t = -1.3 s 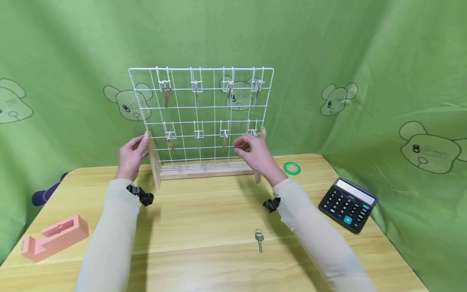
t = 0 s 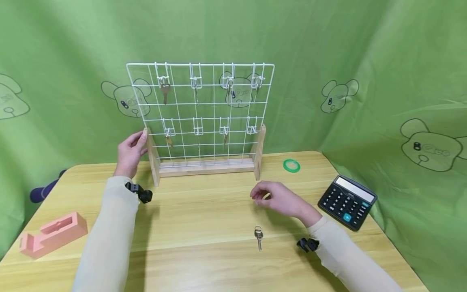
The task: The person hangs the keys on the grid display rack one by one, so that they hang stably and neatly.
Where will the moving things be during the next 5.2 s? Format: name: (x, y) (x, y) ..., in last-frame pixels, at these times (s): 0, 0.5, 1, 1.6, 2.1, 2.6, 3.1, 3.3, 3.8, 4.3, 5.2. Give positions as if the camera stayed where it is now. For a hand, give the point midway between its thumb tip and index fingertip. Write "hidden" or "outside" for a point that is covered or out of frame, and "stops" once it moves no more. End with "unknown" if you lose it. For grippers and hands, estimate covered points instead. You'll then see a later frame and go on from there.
silver key on a ring: (259, 237) (259, 237) (259, 237) (261, 240) (264, 243) (264, 241) (261, 230) (261, 230) (259, 215) (258, 195) (257, 182)
right hand: (264, 199) (266, 215) (267, 224) (269, 229) (271, 230) (271, 228) (270, 219) (271, 218) (271, 204) (269, 187) (268, 173)

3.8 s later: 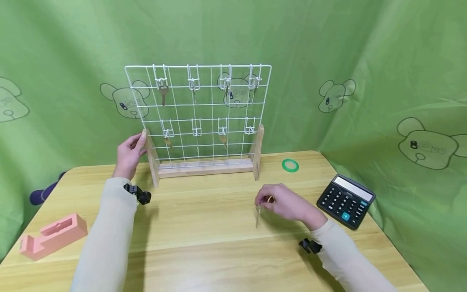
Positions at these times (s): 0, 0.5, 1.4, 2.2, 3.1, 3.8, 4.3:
silver key on a ring: (258, 215) (256, 194) (255, 182) (255, 165) (256, 151) (257, 140) (255, 142)
right hand: (269, 204) (267, 187) (266, 173) (268, 157) (267, 143) (270, 131) (267, 133)

